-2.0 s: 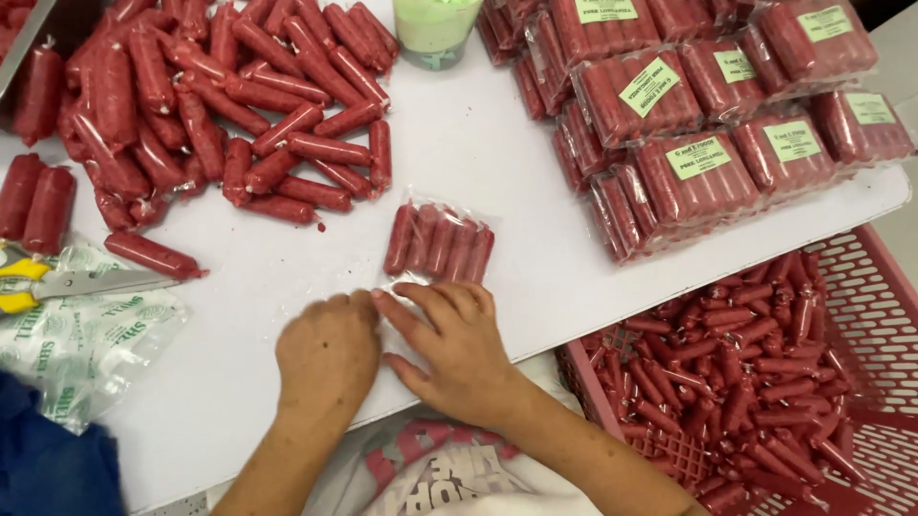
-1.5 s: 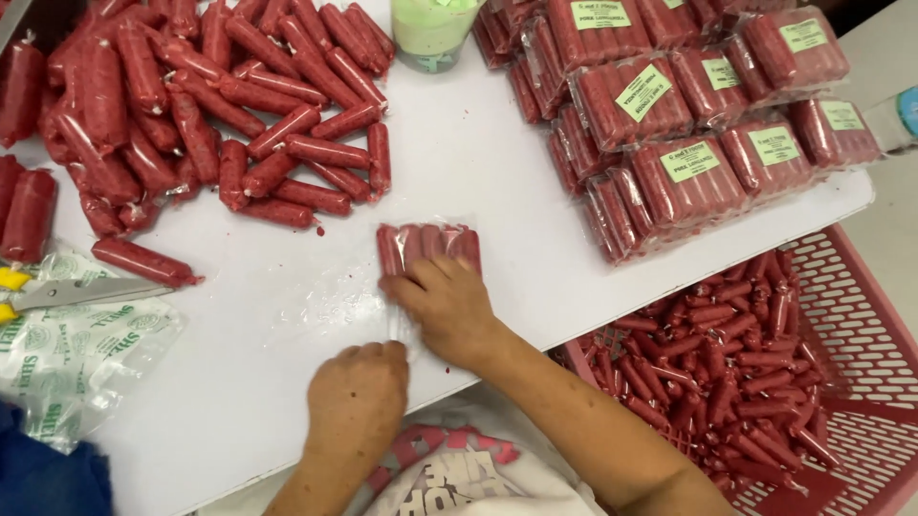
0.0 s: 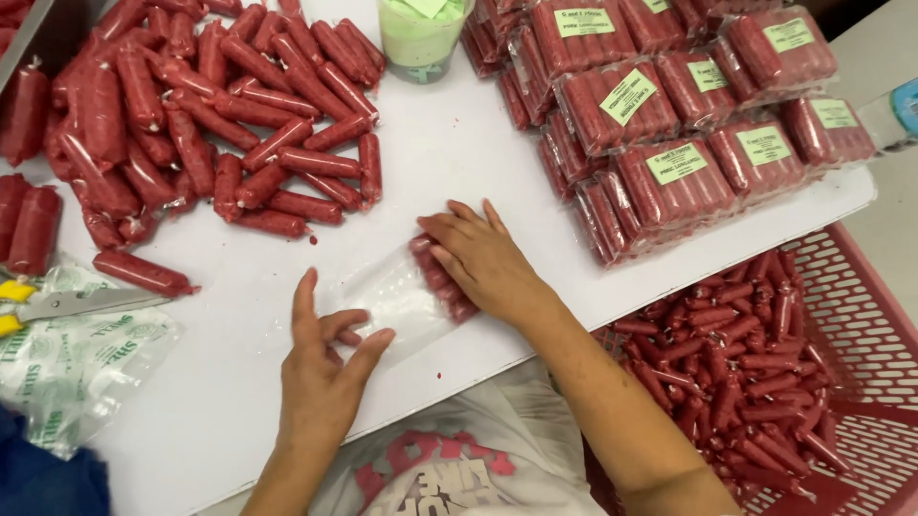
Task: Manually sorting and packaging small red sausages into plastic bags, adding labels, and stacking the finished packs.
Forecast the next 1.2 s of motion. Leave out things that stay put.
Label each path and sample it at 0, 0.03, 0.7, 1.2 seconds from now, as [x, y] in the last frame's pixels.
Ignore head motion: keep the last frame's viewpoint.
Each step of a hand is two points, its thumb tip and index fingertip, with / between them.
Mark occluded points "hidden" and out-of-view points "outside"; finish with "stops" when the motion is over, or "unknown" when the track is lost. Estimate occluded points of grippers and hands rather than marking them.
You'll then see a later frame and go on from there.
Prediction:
green paper label: hidden hidden outside [392, 44]
left hand: [380, 338]/[314, 275] [385, 335]/[321, 268] [284, 313]/[261, 277] [300, 303]/[281, 274]
right hand: [434, 249]/[418, 226] [439, 255]/[427, 221] outside [404, 39]/[407, 38]

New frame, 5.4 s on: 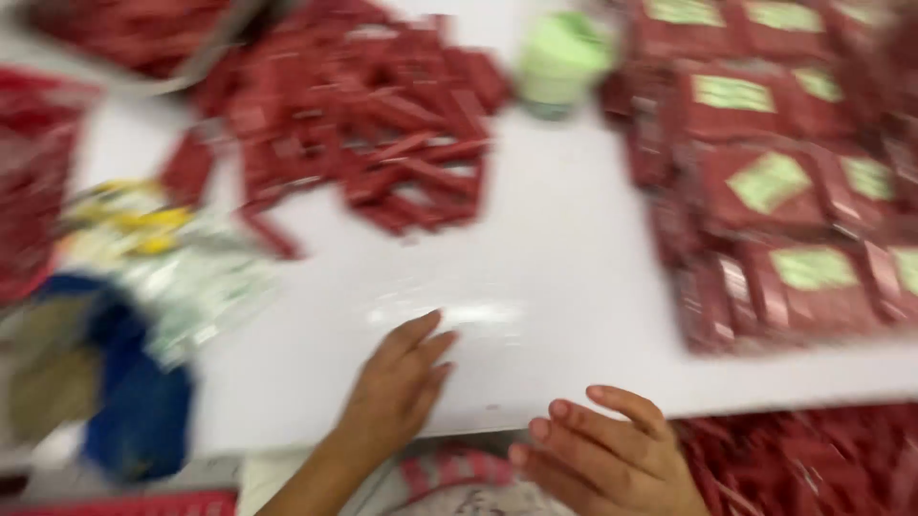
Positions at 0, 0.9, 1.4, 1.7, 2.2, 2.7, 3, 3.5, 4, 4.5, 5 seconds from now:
clear plastic bag: hidden hidden hidden [541, 297] [497, 304] [513, 301] [509, 295] [506, 303] [507, 319] [513, 312] [520, 316]
small red sausage: hidden [401, 212] [401, 212] [401, 212] [401, 212] [405, 237] [451, 223] [454, 266] stops
small red sausage: hidden [373, 178] [373, 178] [373, 178] [373, 178] [373, 178] [373, 178] [403, 168] [441, 259] stops
small red sausage: hidden [375, 231] [375, 231] [375, 231] [375, 231] [375, 231] [375, 231] [375, 231] [383, 248] [477, 248] [395, 180]

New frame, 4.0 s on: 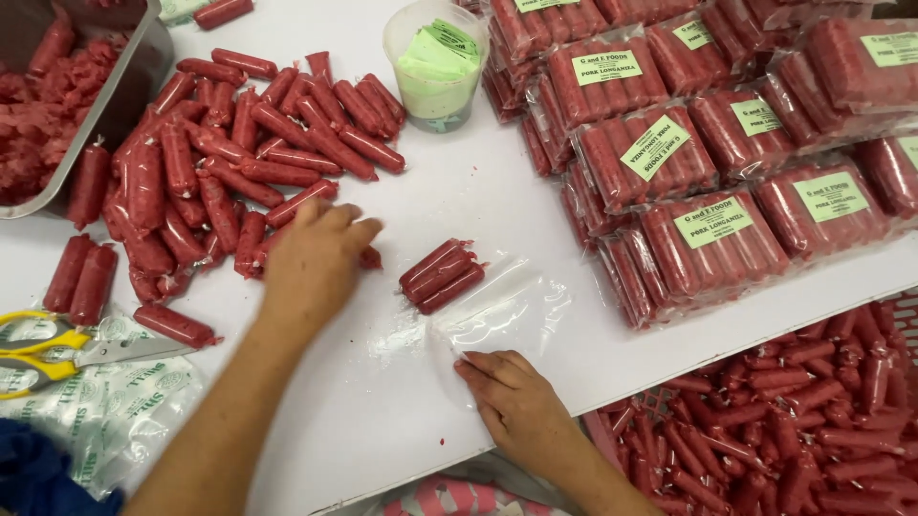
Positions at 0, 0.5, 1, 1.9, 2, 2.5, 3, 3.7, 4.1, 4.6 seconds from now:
clear plastic bag: [492, 324] [496, 317] [500, 322] [500, 305] [509, 309] [526, 335] [508, 336] [458, 336] [451, 334] [424, 350]
small red sausage: [366, 257] [449, 255] [375, 186] hidden hidden hidden hidden hidden hidden hidden
left hand: [360, 258]/[377, 235] [446, 257]/[450, 211] [380, 207]/[366, 156] [464, 413]/[462, 367] [458, 422]/[462, 362] [446, 401]/[422, 350] [464, 389]/[453, 339] [435, 372]/[435, 313] [456, 386]/[452, 363] [339, 379]/[359, 381]
right hand: [479, 390]/[455, 366] [501, 399]/[456, 373] [493, 388]/[460, 374] [499, 390]/[473, 343] [509, 389]/[492, 337] [454, 435]/[443, 373] [442, 428]/[443, 362] [428, 441]/[390, 394] [497, 326]/[490, 306] [479, 329]/[466, 296]

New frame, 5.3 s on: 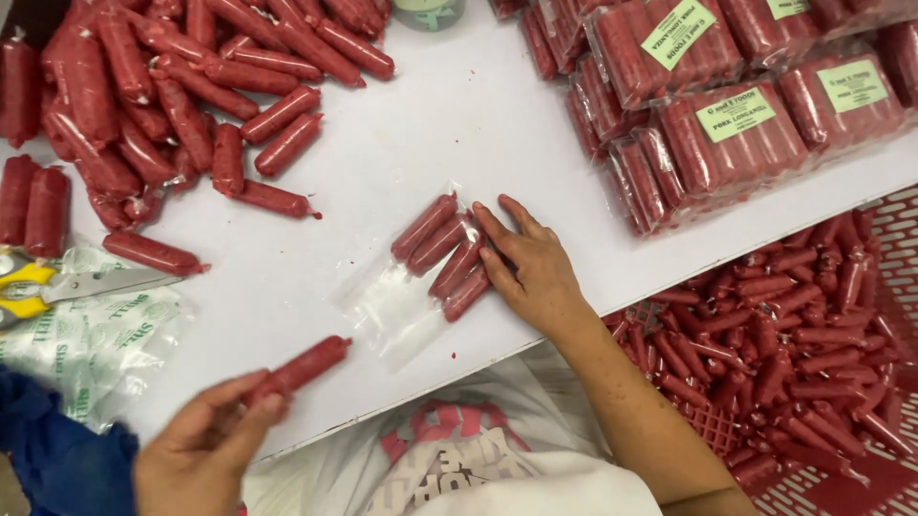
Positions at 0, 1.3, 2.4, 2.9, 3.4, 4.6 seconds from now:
clear plastic bag: [422, 280] [476, 219] [448, 276] [442, 269] stops
green paper label: hidden hidden hidden hidden outside [341, 327]
left hand: [278, 390]/[258, 362] [402, 257]/[396, 263] [348, 293]/[374, 263] [304, 275]/[315, 237] [302, 266]/[316, 232] [328, 331]/[332, 329]
right hand: [486, 252]/[477, 212] [442, 268]/[402, 210] [446, 192]/[428, 167] outside outside [470, 305]/[448, 187]

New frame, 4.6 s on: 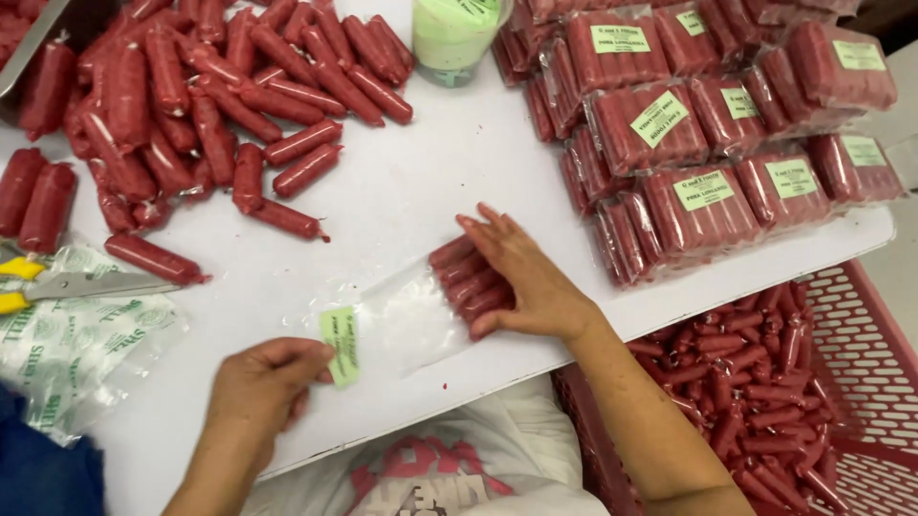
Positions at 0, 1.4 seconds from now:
green paper label: [340, 345] [479, 296]
left hand: [327, 348]/[330, 347] [420, 355]/[416, 354]
right hand: [473, 331]/[462, 221] [405, 269]/[390, 264]

